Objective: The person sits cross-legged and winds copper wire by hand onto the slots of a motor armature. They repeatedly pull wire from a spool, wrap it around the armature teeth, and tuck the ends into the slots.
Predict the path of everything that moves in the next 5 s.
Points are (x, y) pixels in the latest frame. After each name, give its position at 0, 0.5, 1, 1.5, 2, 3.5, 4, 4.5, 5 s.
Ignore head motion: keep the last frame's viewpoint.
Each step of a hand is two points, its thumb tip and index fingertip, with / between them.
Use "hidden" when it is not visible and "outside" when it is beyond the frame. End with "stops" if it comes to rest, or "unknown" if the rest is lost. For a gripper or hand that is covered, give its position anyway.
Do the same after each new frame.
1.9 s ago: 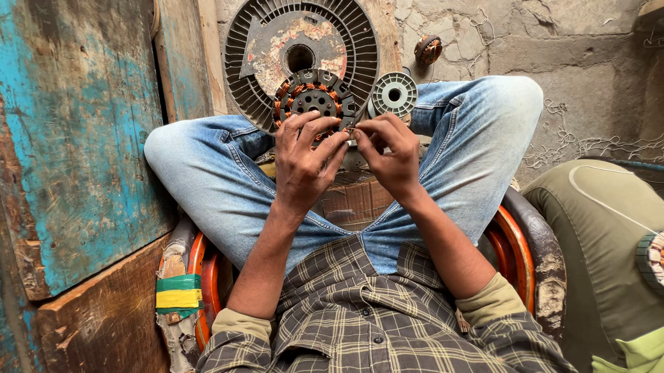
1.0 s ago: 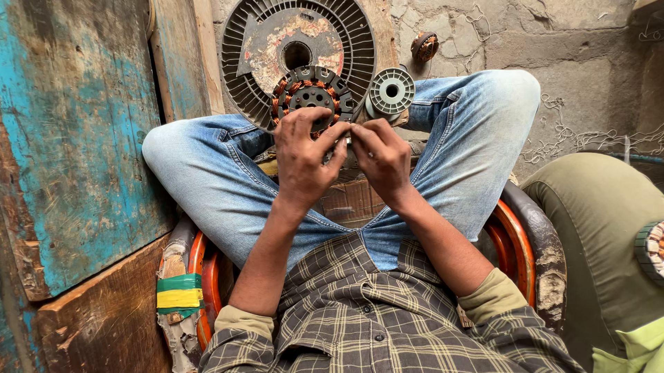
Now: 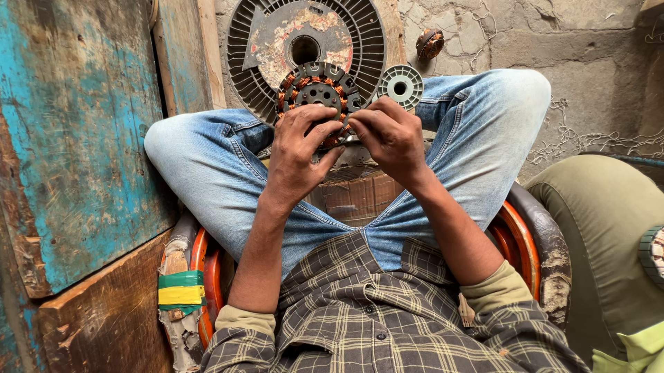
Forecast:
thin copper wire strand: (347, 122) (343, 146) (341, 147) (348, 149) (342, 145) (340, 127) (347, 120) (355, 117) (355, 125)
left hand: (344, 153)/(340, 125) (339, 151)/(343, 126) (340, 147)/(344, 123) (350, 151)/(343, 121) (345, 140)/(343, 120) (342, 138)/(340, 115) (348, 140)/(343, 126) stops
right hand: (353, 123)/(355, 117) (348, 155)/(347, 148) (352, 148)/(344, 151) (354, 154)/(349, 150) (347, 153)/(342, 142) (344, 129)/(347, 122) (351, 120)/(355, 116) (360, 119)/(366, 119) (358, 131)/(359, 124)

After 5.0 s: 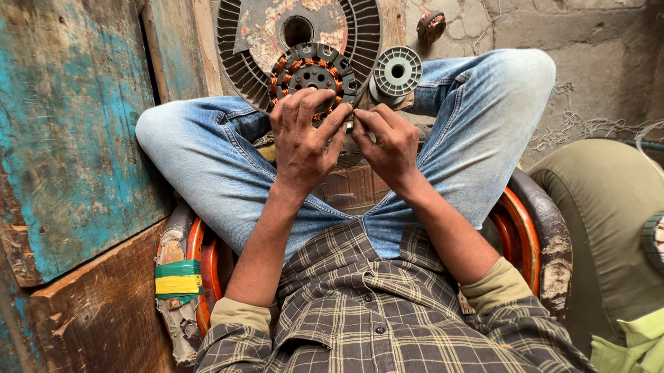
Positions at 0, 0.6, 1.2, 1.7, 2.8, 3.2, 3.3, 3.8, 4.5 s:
thin copper wire strand: (353, 112) (339, 129) (342, 123) (351, 103) (337, 132) (342, 109) (348, 99) (355, 110) (338, 131)
left hand: (346, 128)/(347, 107) (331, 137)/(338, 106) (339, 136)/(337, 108) (340, 127)/(346, 108) (333, 130)/(338, 99) (348, 134)/(340, 101) (346, 135)/(340, 101) (343, 130)/(343, 108) (333, 133)/(343, 104)
right hand: (356, 118)/(357, 111) (343, 137)/(341, 131) (344, 127)/(349, 122) (356, 105)/(360, 101) (342, 140)/(340, 131) (346, 110)/(348, 105) (352, 98)/(355, 92) (360, 115)/(360, 106) (342, 140)/(340, 129)

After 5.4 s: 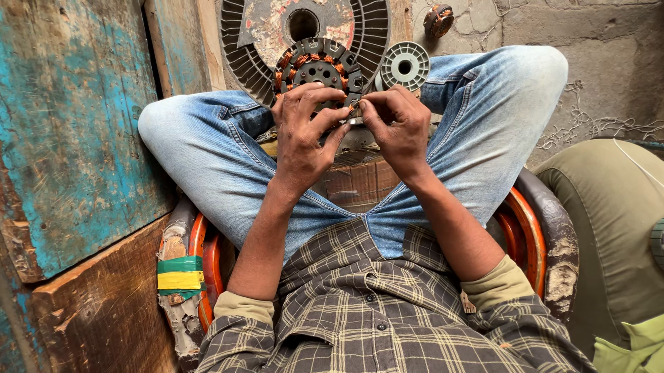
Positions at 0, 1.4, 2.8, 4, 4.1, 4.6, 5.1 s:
thin copper wire strand: (359, 102) (358, 106) (345, 129) (357, 105) (361, 108) (357, 111) (346, 125)
left hand: (349, 128)/(347, 116) (349, 124)/(349, 110) (333, 133)/(344, 98) (338, 136)/(341, 110) (336, 138)/(342, 113) (338, 132)/(350, 110) (330, 137)/(341, 102)
right hand: (363, 102)/(366, 100) (360, 110)/(361, 108) (347, 138)/(345, 127) (362, 104)/(369, 101) (364, 109)/(370, 107) (357, 113)/(358, 107) (346, 139)/(345, 124)

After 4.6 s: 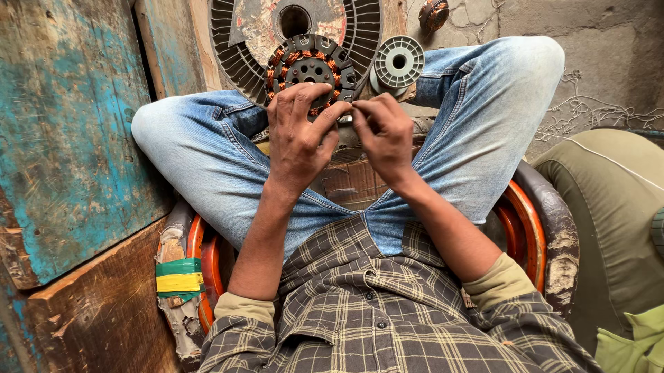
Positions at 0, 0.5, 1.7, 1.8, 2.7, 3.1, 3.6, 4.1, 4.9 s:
black motor armature with copper coils: (310, 77) (313, 78) (313, 81) (313, 77) (312, 57) (311, 66) (312, 76) stops
thin copper wire strand: (353, 107) (342, 121) (347, 109) (348, 105) (355, 90) (352, 93) (353, 95) (354, 99) (332, 125)
left hand: (333, 128)/(345, 105) (326, 133)/(335, 98) (335, 135)/(338, 111) (335, 131)/(339, 110) (337, 112)/(340, 87) (341, 117)/(339, 100) (342, 120)/(342, 106) (343, 121)/(342, 109) (320, 128)/(336, 98)
right hand: (353, 109)/(353, 102) (342, 135)/(340, 119) (351, 109)/(354, 104) (352, 107)/(355, 101) (361, 92)/(360, 92) (361, 91)/(361, 90) (355, 97)/(355, 96) (358, 104)/(358, 103) (333, 137)/(338, 136)

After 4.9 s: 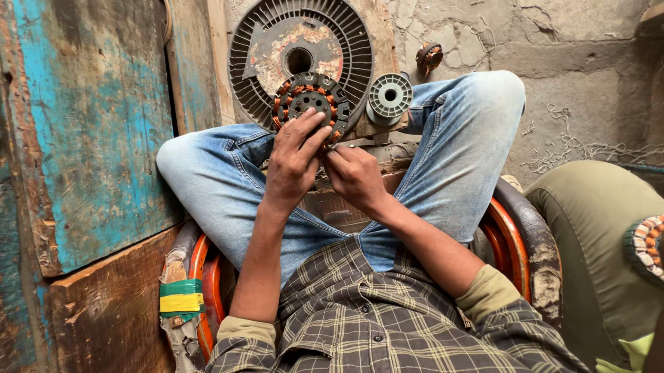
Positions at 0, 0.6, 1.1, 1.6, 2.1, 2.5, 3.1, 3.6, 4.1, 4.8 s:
thin copper wire strand: (327, 150) (329, 143) (340, 123) (344, 129) (334, 145) (334, 145) (332, 129) (334, 134) (339, 133) (355, 128)
left hand: (315, 152)/(329, 126) (318, 151)/(328, 127) (340, 150)/(333, 124) (336, 146)/(337, 127) (328, 149)/(329, 122) (325, 149)/(329, 124) (334, 147)/(327, 129) (313, 160)/(321, 141) (317, 159)/(324, 145) (329, 152)/(340, 136)
right hand: (328, 161)/(332, 160) (334, 148)/(335, 142) (346, 123)/(348, 119) (344, 131)/(345, 131) (335, 153)/(335, 151) (336, 151)/(334, 144) (334, 131)/(341, 125) (338, 135)/(342, 131) (344, 133)/(347, 131) (357, 133)/(354, 131)

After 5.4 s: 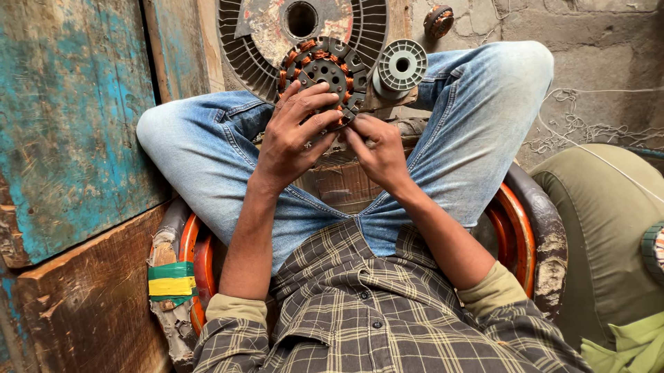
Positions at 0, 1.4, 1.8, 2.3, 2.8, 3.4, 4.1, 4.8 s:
thin copper wire strand: (347, 125) (358, 109) (349, 123) (352, 111) (358, 96) (360, 108) (349, 129) (357, 100)
left hand: (335, 132)/(341, 113) (344, 130)/(352, 107) (342, 131)/(354, 108) (341, 132)/(348, 106) (346, 132)/(353, 109) (346, 130)/(351, 109) (343, 133)/(342, 115) (343, 129)/(352, 110)
right hand: (349, 131)/(347, 133) (364, 114)/(365, 108) (348, 137)/(345, 128) (352, 114)/(355, 110) (363, 95)/(369, 91) (365, 112)/(362, 107) (349, 137)/(348, 128) (360, 101)/(368, 97)

